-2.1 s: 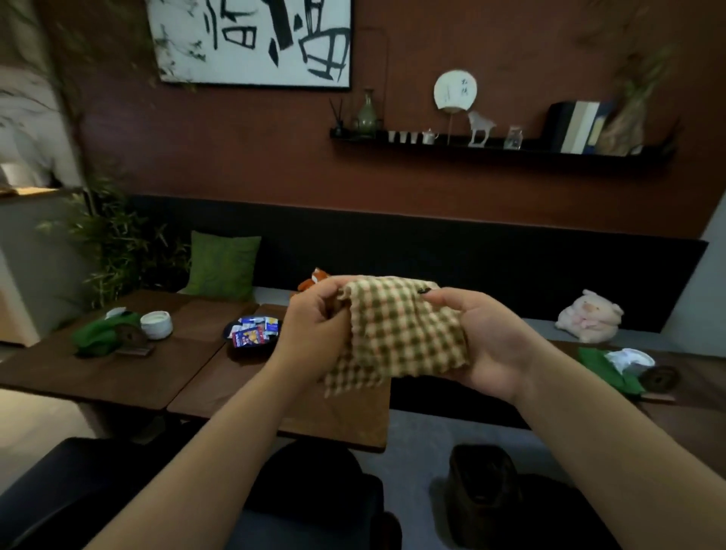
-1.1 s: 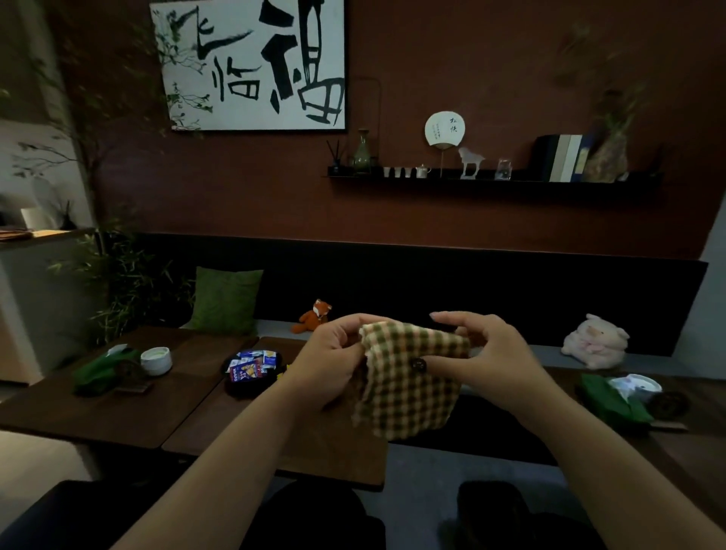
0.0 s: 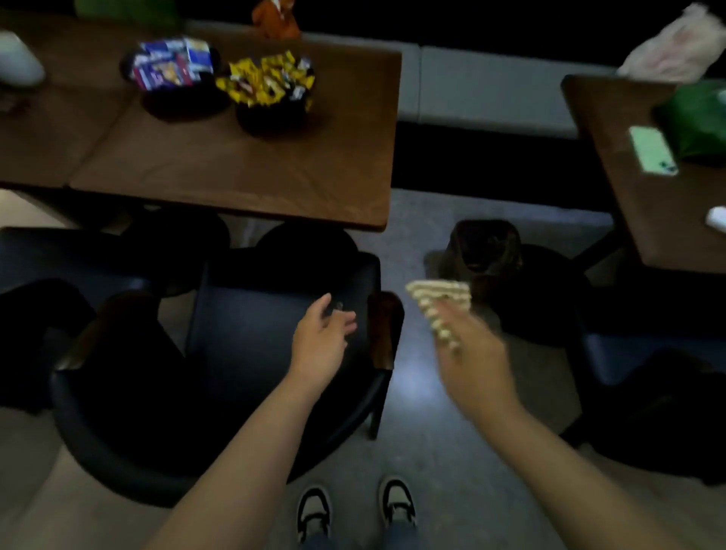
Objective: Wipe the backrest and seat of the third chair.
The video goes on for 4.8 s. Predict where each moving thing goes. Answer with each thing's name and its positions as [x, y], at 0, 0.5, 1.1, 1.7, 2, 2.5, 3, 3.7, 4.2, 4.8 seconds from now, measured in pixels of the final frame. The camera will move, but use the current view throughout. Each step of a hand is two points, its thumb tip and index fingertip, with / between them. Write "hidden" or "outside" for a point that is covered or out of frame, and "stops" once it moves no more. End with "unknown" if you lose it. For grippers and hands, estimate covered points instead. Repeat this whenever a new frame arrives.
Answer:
green and beige checkered cloth: [440, 304] [380, 321] [376, 289] [369, 301] [394, 294] [396, 333] [389, 331] [392, 297] [400, 333] [371, 351]
left hand: [339, 311]/[328, 292] [317, 308]/[322, 305] [334, 320]/[335, 313] [357, 323]/[354, 309] [374, 329]/[369, 304] [375, 329]/[373, 309] [385, 319]/[393, 326] [402, 301]/[392, 310] [402, 382]/[403, 355] [369, 369]/[359, 350]
right hand: [437, 332]/[418, 303] [348, 361]/[366, 368] [352, 318]/[366, 322] [365, 293]/[364, 305] [400, 301]/[394, 309] [387, 334]/[374, 342] [387, 343]/[387, 316] [397, 304]/[382, 293] [392, 310]/[382, 318] [382, 330]/[375, 345]

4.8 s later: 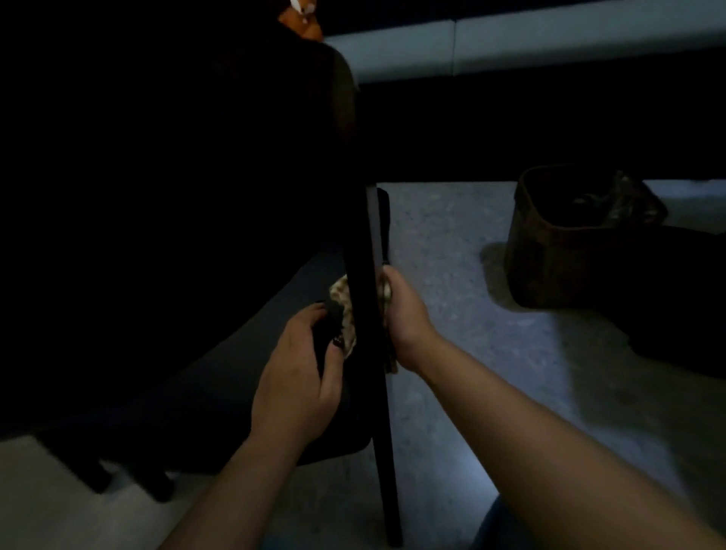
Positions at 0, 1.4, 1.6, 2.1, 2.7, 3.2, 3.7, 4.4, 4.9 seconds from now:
green and beige checkered cloth: [347, 308] [387, 204] [393, 291] [388, 287] [393, 322] outside outside hidden hidden
left hand: [337, 342]/[323, 306] [300, 338]/[281, 304] [288, 339]/[274, 307] [304, 342]/[307, 322] [316, 343]/[318, 317] [238, 340]/[213, 295] [216, 360]/[180, 311] [136, 414]/[117, 388] [89, 450]/[47, 410]
right hand: [374, 270]/[352, 290] [344, 286]/[325, 238] [370, 366]/[357, 334] [375, 318]/[391, 279] [406, 324]/[404, 284] unknown

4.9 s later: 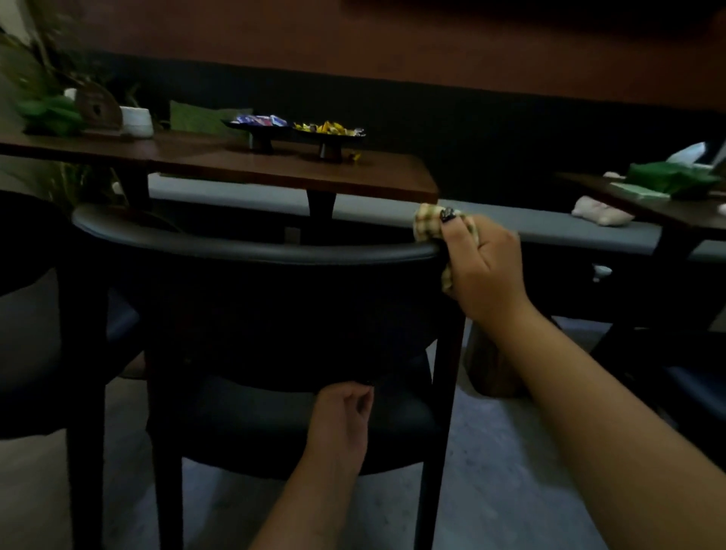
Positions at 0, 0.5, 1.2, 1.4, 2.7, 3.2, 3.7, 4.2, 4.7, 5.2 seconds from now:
green and beige checkered cloth: [436, 227] [440, 226] [427, 225] [386, 228] [181, 221] [164, 294] [156, 289] [153, 256] [210, 233] [416, 210]
left hand: [369, 395]/[365, 368] [338, 335]/[355, 320] [336, 272]/[343, 225] [277, 275]/[292, 237] outside/[75, 187] outside/[45, 187] [150, 192]/[176, 191] [154, 216]/[154, 234] [131, 217]/[156, 205] [387, 244]/[365, 278]
right hand: [452, 215]/[440, 252] [458, 217]/[458, 257] [451, 216]/[438, 257] [408, 218]/[402, 264] [65, 189]/[85, 211] [172, 328]/[166, 298] [157, 316]/[132, 283] [138, 309]/[129, 279] [191, 266]/[223, 207] [423, 212]/[397, 231]

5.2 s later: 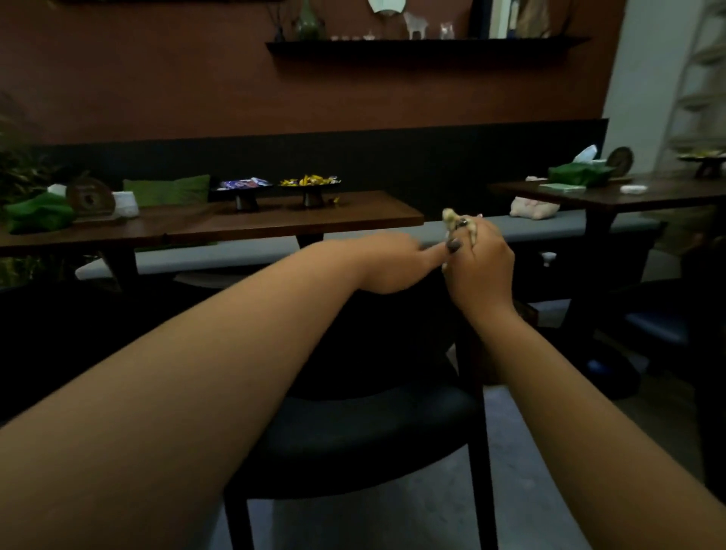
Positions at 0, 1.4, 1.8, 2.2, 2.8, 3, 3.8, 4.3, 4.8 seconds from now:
green and beige checkered cloth: [458, 226] [493, 232] [494, 231] [485, 289] [472, 255] [472, 313] [451, 285] [361, 371] [328, 346]
left hand: [455, 249]/[436, 279] [440, 255]/[448, 267] [442, 254]/[448, 268] [447, 249]/[445, 265] [447, 250]/[454, 267] [448, 248]/[450, 265] [372, 316]/[316, 274] [321, 358]/[303, 353] [264, 374]/[311, 361]
right hand: [462, 226]/[449, 242] [499, 237]/[500, 221] [502, 240]/[506, 219] [486, 301]/[481, 287] [474, 275]/[494, 244] [461, 324]/[478, 306] [446, 299]/[455, 265] [388, 376]/[373, 373] [357, 370]/[341, 362]

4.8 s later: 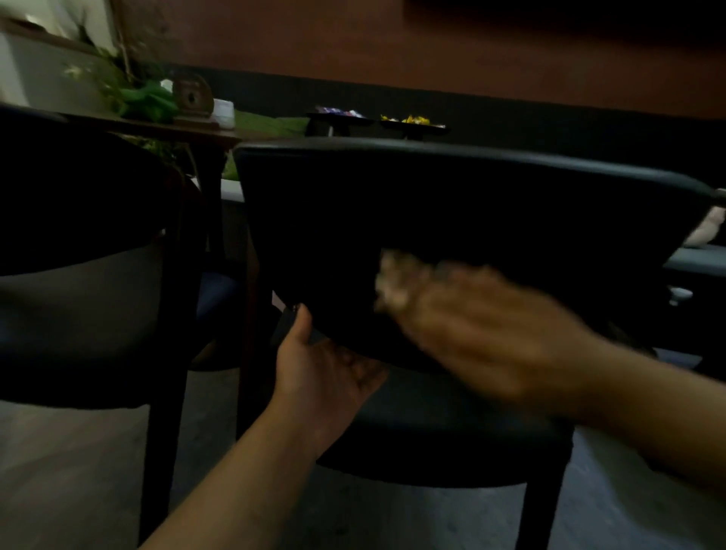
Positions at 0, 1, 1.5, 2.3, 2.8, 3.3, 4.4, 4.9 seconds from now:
green and beige checkered cloth: [403, 281] [329, 213] [304, 183] [278, 267] [243, 215] [288, 292] [307, 393] [503, 423]
left hand: [308, 301]/[368, 307] [256, 292]/[321, 301] [253, 289]/[321, 304] [238, 288]/[306, 293] [233, 292]/[292, 292] [213, 298]/[300, 300] [262, 353]/[287, 358] [362, 426]/[368, 385]
right hand: [437, 324]/[413, 311] [339, 271]/[311, 249] [309, 239]/[296, 218] [270, 306]/[274, 295] [241, 260]/[246, 245] [293, 337]/[297, 323] [308, 426]/[299, 398] [521, 449]/[505, 410]

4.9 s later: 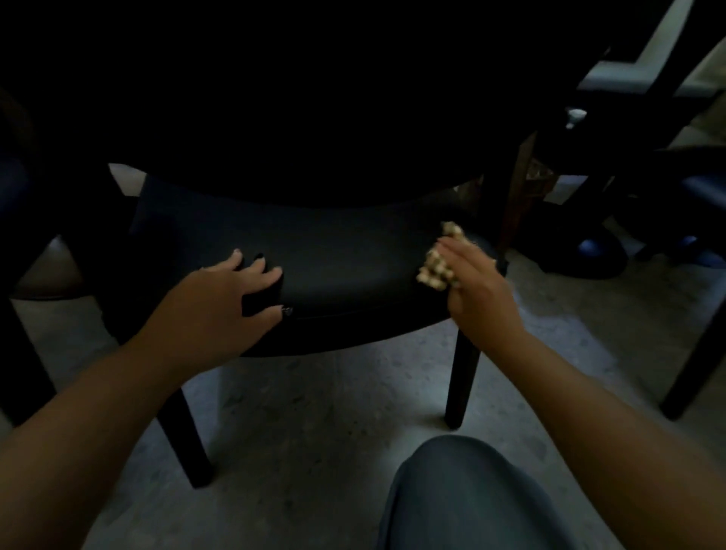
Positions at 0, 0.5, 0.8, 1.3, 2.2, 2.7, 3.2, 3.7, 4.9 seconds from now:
green and beige checkered cloth: [442, 261] [484, 309] [374, 373] [131, 291] [281, 319] [493, 295] [395, 327] [398, 265] hidden
left hand: [284, 303]/[282, 255] [287, 303]/[286, 255] [224, 278]/[232, 250] [13, 253]/[28, 243] [221, 278]/[225, 238] [312, 305]/[315, 259] [306, 306]/[315, 258] [234, 272]/[215, 240] unknown
right hand: [461, 282]/[443, 247] [474, 324]/[469, 313] [373, 359]/[353, 380] [108, 350]/[115, 338] [299, 360]/[277, 345] [496, 298]/[489, 260] [368, 329]/[413, 316] [384, 296]/[378, 271] unknown

